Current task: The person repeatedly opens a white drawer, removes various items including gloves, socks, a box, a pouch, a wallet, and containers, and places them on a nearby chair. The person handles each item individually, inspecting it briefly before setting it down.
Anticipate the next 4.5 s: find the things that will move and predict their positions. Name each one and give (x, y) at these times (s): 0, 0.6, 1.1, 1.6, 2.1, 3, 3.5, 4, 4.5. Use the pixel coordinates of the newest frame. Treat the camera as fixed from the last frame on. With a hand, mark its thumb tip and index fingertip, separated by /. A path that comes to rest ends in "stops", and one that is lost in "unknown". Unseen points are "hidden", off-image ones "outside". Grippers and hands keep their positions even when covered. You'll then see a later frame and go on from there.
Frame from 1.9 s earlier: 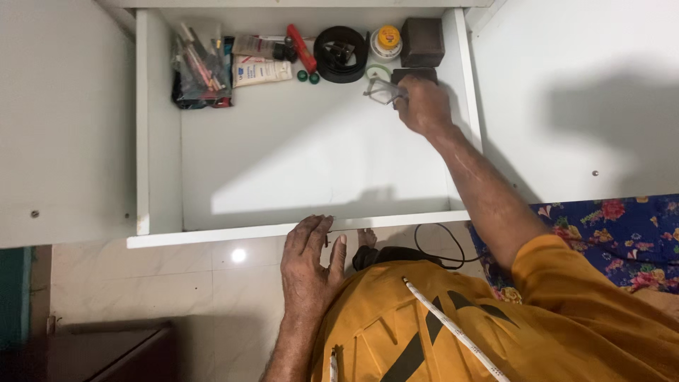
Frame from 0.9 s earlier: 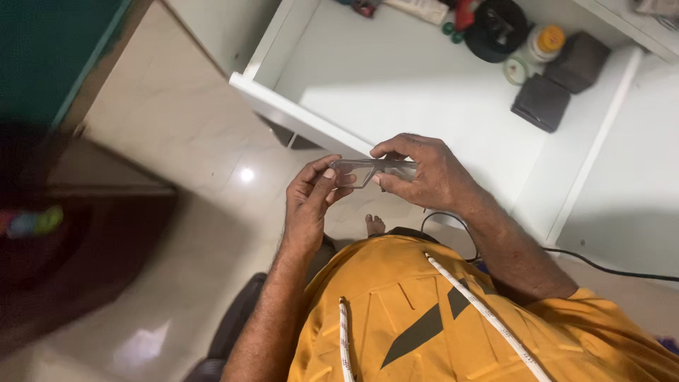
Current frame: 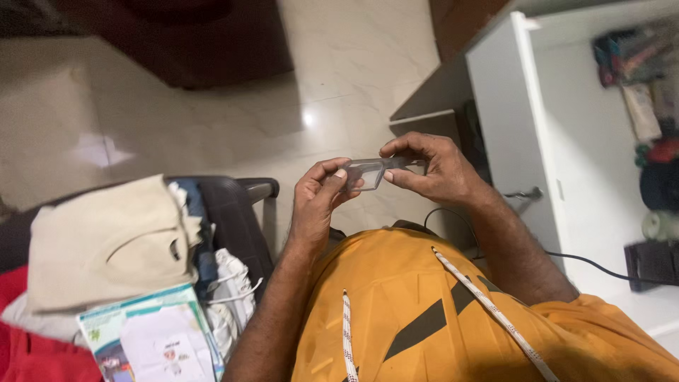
grey-framed eyeglasses: (383, 172) (254, 187) (242, 234) (249, 349) outside outside outside outside outside
left hand: (340, 171)/(348, 162) (218, 215)/(227, 203) (227, 273)/(225, 260) outside/(242, 370) outside outside outside outside outside
right hand: (388, 177)/(385, 153) (266, 200)/(247, 172) (265, 233)/(227, 221) (269, 349)/(230, 349) outside outside outside outside outside

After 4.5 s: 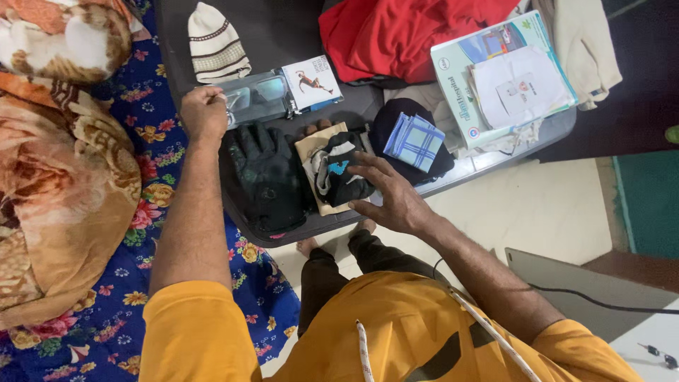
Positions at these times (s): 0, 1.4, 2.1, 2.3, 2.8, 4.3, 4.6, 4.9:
grey-framed eyeglasses: (253, 94) (241, 102) stops
left hand: (223, 95)/(222, 91) (381, 193)/(383, 174) (544, 219)/(552, 200) (590, 227)/(599, 212) (648, 239)/(656, 232) outside outside outside
right hand: (353, 209)/(350, 170) (393, 207)/(399, 169) (562, 218)/(574, 193) (602, 229)/(615, 207) (660, 253)/(675, 246) outside outside outside

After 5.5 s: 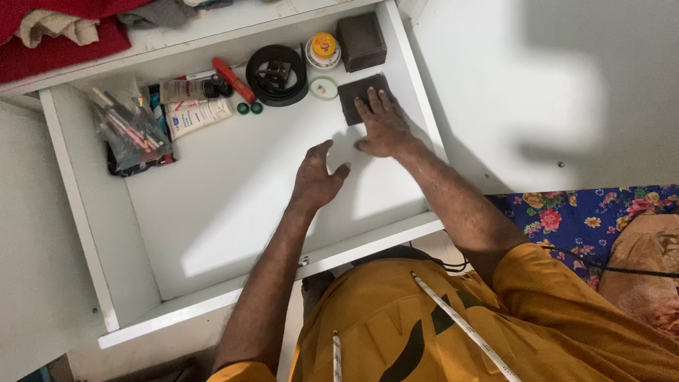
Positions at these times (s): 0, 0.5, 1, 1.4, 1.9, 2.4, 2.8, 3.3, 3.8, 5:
dark leather wallet: (364, 99) (358, 130) (358, 132) (355, 137) (358, 157) (391, 225) (487, 318) outside outside outside
left hand: (347, 168)/(327, 143) (351, 150)/(344, 147) (350, 152)/(344, 144) (347, 153)/(343, 146) (342, 163)/(337, 149) (363, 213)/(368, 197) (464, 293)/(473, 281) outside outside outside
right hand: (357, 149)/(358, 99) (360, 137)/(367, 99) (358, 147)/(369, 104) (358, 146)/(365, 111) (360, 158)/(370, 141) (401, 223)/(411, 213) (503, 318)/(510, 319) outside outside outside

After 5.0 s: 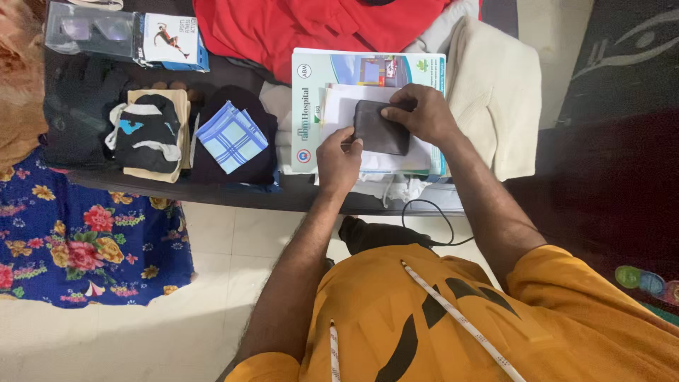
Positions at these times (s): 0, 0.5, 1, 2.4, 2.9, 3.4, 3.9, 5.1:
left hand: (361, 141)/(355, 129) (360, 140)/(351, 130) (323, 171)/(317, 164) outside outside outside outside outside
right hand: (386, 114)/(396, 104) (383, 114)/(393, 104) (355, 111)/(365, 90) outside outside outside outside outside

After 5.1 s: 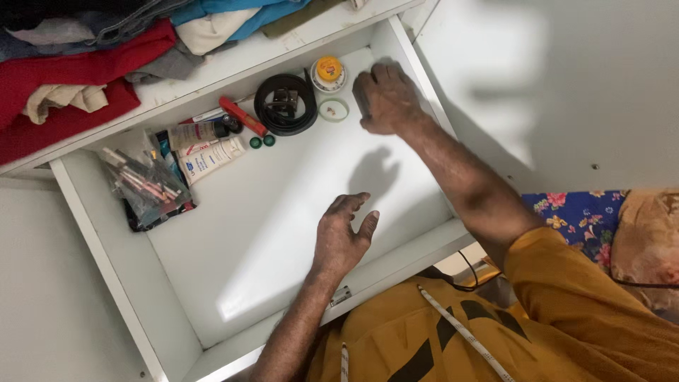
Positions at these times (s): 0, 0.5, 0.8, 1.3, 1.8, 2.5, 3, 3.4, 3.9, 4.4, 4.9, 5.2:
small brown box: (373, 93) (394, 161) (394, 159) (389, 167) (426, 184) (622, 293) outside outside outside outside outside outside
left hand: (374, 216)/(367, 197) (381, 199)/(363, 170) (394, 188)/(377, 165) (381, 180)/(370, 164) (408, 203)/(396, 179) (618, 321)/(593, 267) outside outside outside outside outside outside
right hand: (365, 124)/(364, 77) (398, 172)/(415, 135) (398, 177)/(418, 147) (398, 186)/(407, 168) (441, 215)/(452, 187) (631, 325)/(637, 303) outside outside outside outside outside outside

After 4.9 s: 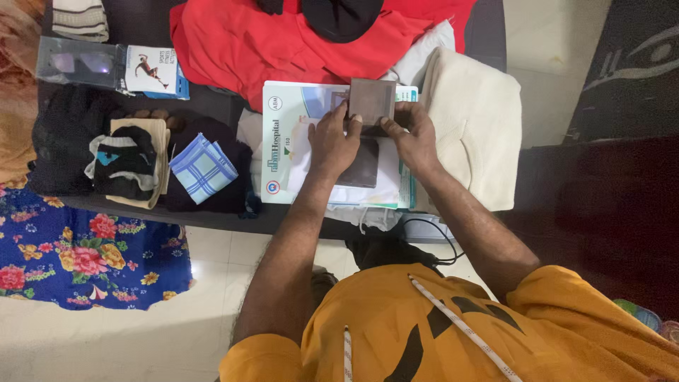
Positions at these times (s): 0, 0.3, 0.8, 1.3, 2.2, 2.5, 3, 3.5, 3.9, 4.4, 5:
left hand: (359, 120)/(345, 100) (353, 135)/(333, 108) (260, 292)/(232, 268) outside outside outside outside outside outside outside outside
right hand: (386, 121)/(393, 110) (388, 120)/(403, 102) (294, 189)/(304, 154) outside outside outside outside outside outside outside outside

